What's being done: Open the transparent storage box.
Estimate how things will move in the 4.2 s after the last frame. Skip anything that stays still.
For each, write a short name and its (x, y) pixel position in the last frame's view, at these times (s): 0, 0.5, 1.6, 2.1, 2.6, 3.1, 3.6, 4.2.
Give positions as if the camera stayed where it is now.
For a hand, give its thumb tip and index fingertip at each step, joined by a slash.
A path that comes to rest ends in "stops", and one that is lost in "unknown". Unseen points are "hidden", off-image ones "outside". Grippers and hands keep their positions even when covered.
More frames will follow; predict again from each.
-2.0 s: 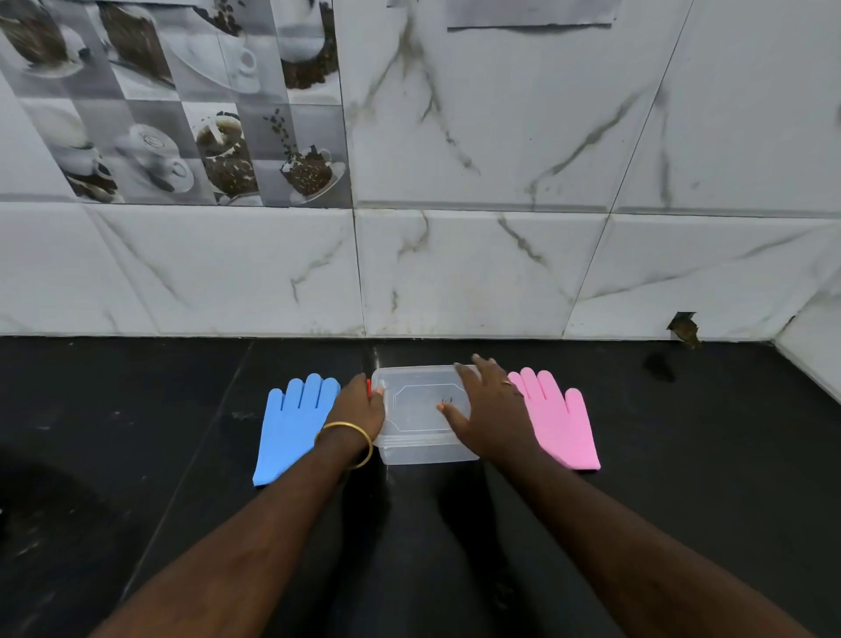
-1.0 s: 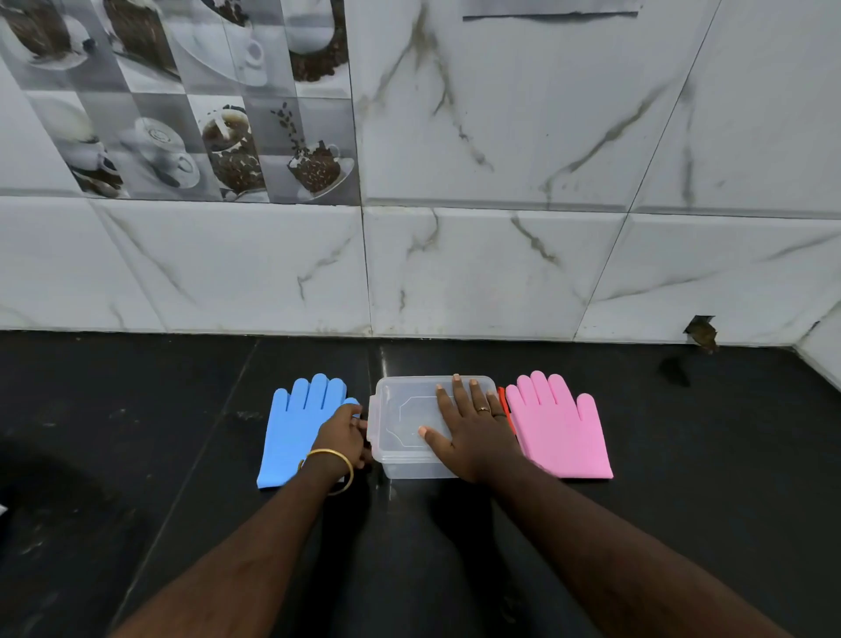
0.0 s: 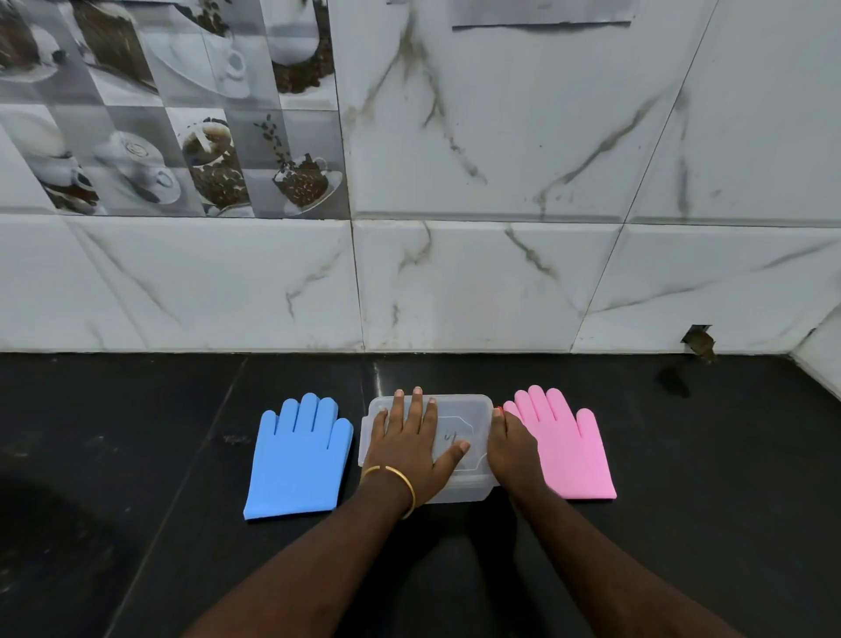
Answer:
left hand: (462, 442)/(433, 395) (462, 441)/(432, 394) (387, 406)/(383, 386) unknown
right hand: (504, 413)/(498, 420) (503, 412)/(495, 427) (407, 447)/(424, 374) (380, 491)/(371, 404) (384, 486)/(386, 416) (387, 486)/(391, 422) (388, 488)/(385, 412) (398, 462)/(395, 362)

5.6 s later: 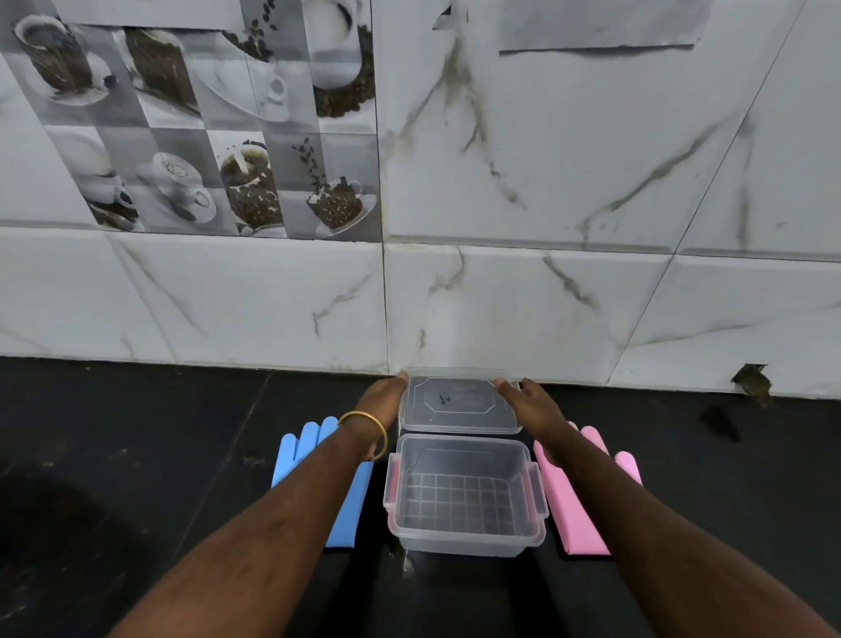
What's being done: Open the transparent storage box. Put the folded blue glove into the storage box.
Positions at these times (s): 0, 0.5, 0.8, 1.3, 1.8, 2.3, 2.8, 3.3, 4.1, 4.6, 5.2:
transparent plastic box lid: (460, 404) (457, 428) stops
blue rubber glove: (323, 483) (323, 483) (323, 483) (322, 484) (322, 484) (329, 464) (414, 431) (457, 447) (464, 470) (460, 478) (459, 485)
left hand: (403, 373)/(407, 390) (401, 387)/(415, 423) (405, 393)/(405, 423) (324, 495)/(290, 481) (314, 528)/(268, 505) (316, 454)/(300, 460) (403, 426)/(402, 427) (376, 474)/(461, 475) (421, 443)/(456, 444) (430, 458)/(464, 460) (438, 465)/(464, 475)
right hand: (497, 376)/(511, 379) (500, 394)/(514, 406) (494, 398)/(510, 417) (497, 471)/(530, 443) (417, 522)/(454, 457) (415, 554)/(439, 481) (474, 462)/(443, 458) (486, 431)/(481, 420) (502, 457)/(517, 448) (496, 497)/(481, 458) (496, 510)/(489, 493)

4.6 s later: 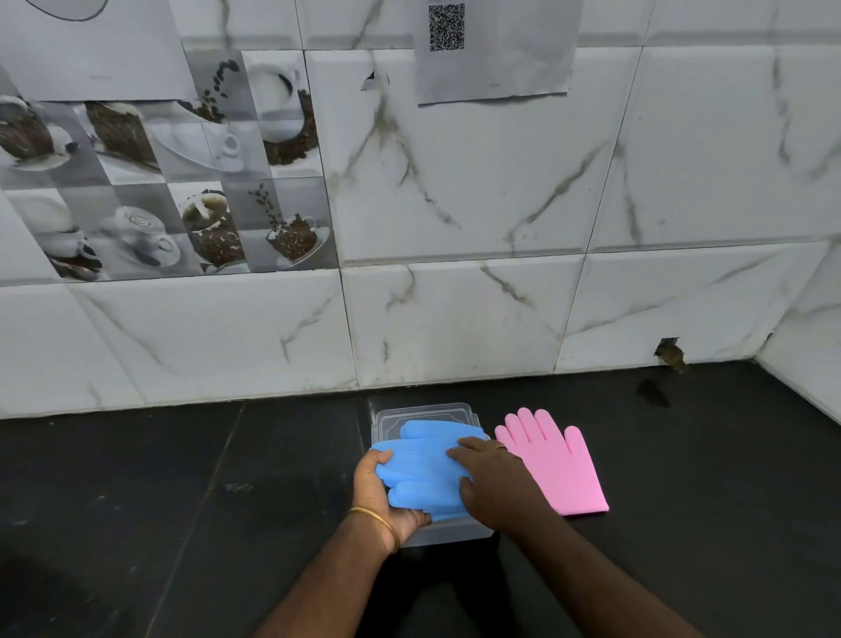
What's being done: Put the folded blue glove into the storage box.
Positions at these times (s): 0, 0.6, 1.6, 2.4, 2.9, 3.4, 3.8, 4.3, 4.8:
blue rubber glove: (431, 467) (432, 475) (438, 496) (442, 493) (442, 495) (443, 497) (439, 498) (442, 496) (457, 495)
left hand: (401, 451)/(432, 450) (410, 458)/(434, 464) (438, 473)/(445, 468) (426, 513)/(431, 462) (431, 518)/(435, 462) (427, 504)/(433, 470) (423, 509)/(430, 470) (421, 513)/(431, 471) (440, 467)/(445, 453)
right hand: (461, 476)/(447, 445) (465, 489)/(457, 477) (462, 486)/(453, 471) (452, 486)/(443, 467) (451, 488)/(441, 468) (455, 484)/(446, 469) (448, 486)/(431, 471) (448, 483)/(437, 471) (476, 463)/(454, 455)

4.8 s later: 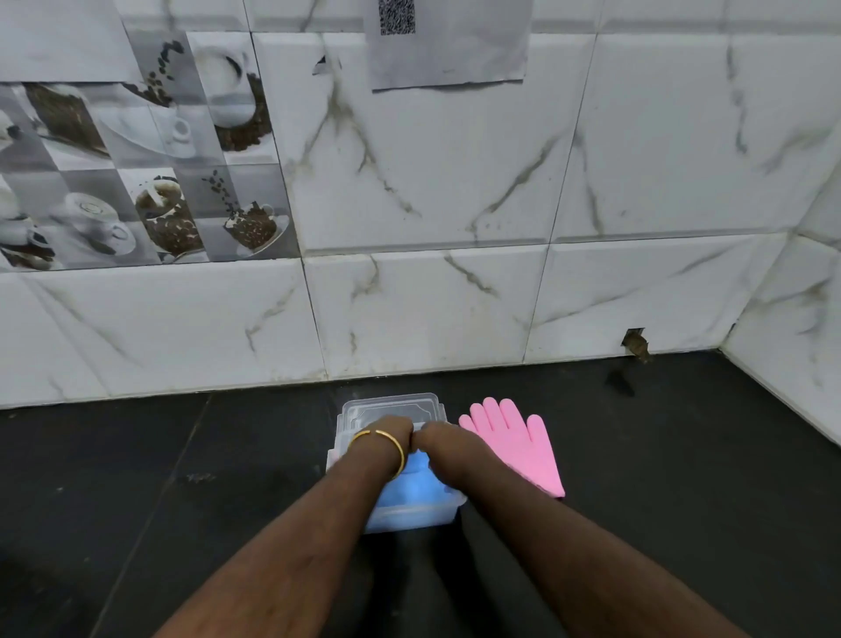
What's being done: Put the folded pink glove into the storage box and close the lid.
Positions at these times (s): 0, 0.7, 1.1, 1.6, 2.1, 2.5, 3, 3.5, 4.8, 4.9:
pink rubber glove: (516, 449) (509, 448) (511, 445) (555, 398) (488, 354) (399, 337) (394, 399) (401, 450) (413, 469) (412, 468)
left hand: (398, 455)/(405, 441) (531, 501)/(518, 467) (553, 426)/(519, 407) (557, 406)/(542, 403) (525, 416)/(512, 422) (420, 365)/(477, 364) (294, 380)/(365, 369) (348, 426)/(389, 418) (387, 500)/(404, 446) (386, 504)/(404, 448)
right hand: (434, 450)/(413, 443) (570, 467)/(552, 464) (570, 473)/(579, 482) (551, 382)/(523, 398) (504, 351)/(499, 345) (439, 322)/(422, 313) (437, 396)/(426, 389) (427, 455)/(429, 420) (440, 465)/(414, 442) (446, 480)/(419, 443)

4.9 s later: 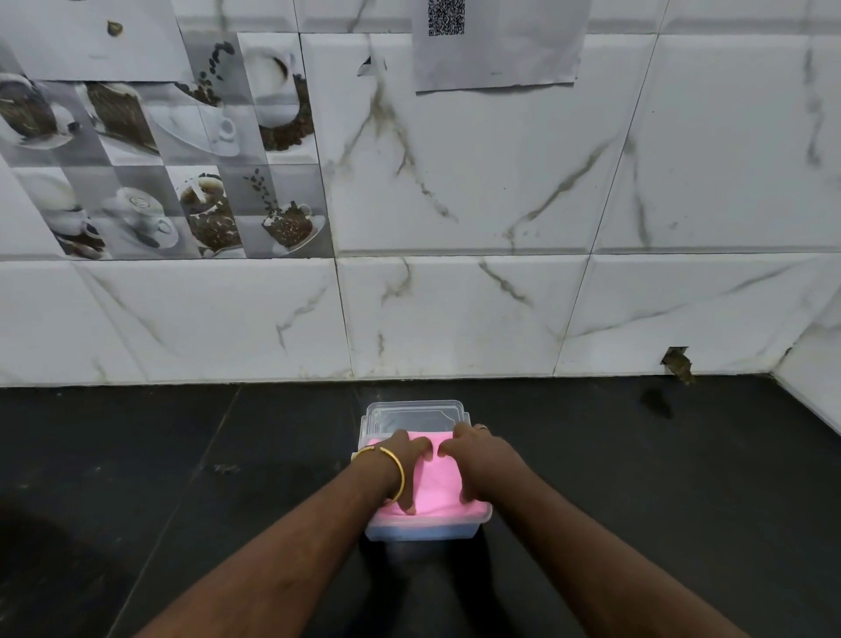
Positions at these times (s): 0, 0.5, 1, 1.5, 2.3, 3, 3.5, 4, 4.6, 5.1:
pink rubber glove: (432, 478) (430, 486) (426, 489) stops
left hand: (405, 514)/(426, 457) (403, 516)/(425, 470) (400, 518)/(424, 474) (407, 520)/(426, 475) (418, 498)/(416, 452) (409, 505)/(413, 466) (409, 501)/(417, 463) (398, 518)/(412, 465) (380, 395)/(374, 410) (370, 413)/(360, 435)
right hand: (468, 494)/(442, 454) (466, 503)/(443, 460) (455, 479)/(445, 466) (447, 475)/(443, 469) (437, 490)/(422, 455) (431, 494)/(421, 464) (427, 504)/(414, 468) (431, 507)/(415, 468) (447, 406)/(463, 401) (446, 425)/(464, 433)

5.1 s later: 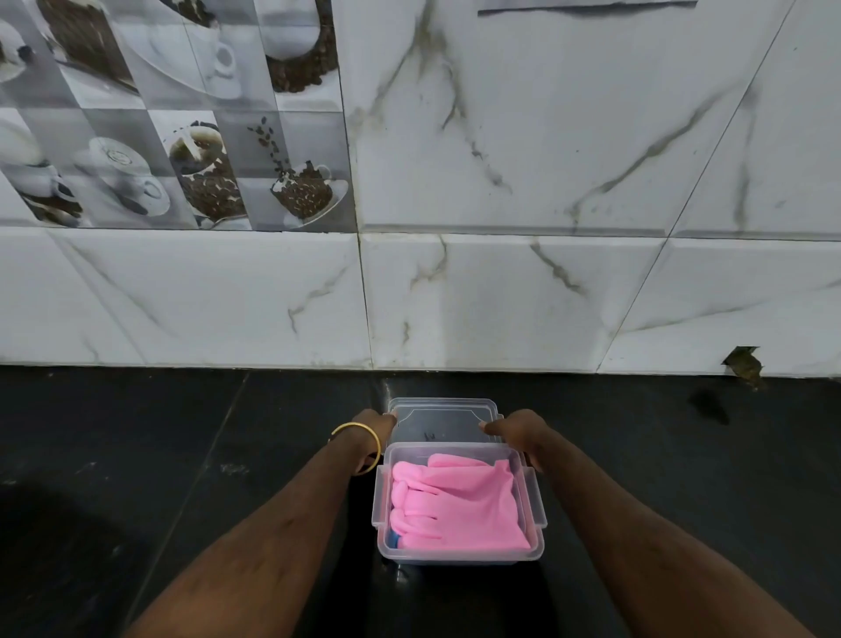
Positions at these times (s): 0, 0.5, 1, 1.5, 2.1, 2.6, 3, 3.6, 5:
transparent plastic box lid: (443, 429) (457, 366) (461, 429) (458, 490) stops
left hand: (395, 412)/(383, 434) (378, 333)/(396, 368) (394, 423)/(384, 419) (391, 492)/(383, 492) (451, 495)/(431, 435) (450, 497)/(432, 442) (407, 499)/(392, 493) (402, 495)/(394, 484) (523, 549)/(484, 445)
right hand: (481, 429)/(499, 436) (526, 345)/(516, 367) (520, 430)/(540, 412) (529, 478)/(528, 452) (466, 467)/(476, 415) (455, 484)/(469, 429) (435, 476)/(450, 426) (406, 486)/(408, 439) (524, 477)/(523, 497)

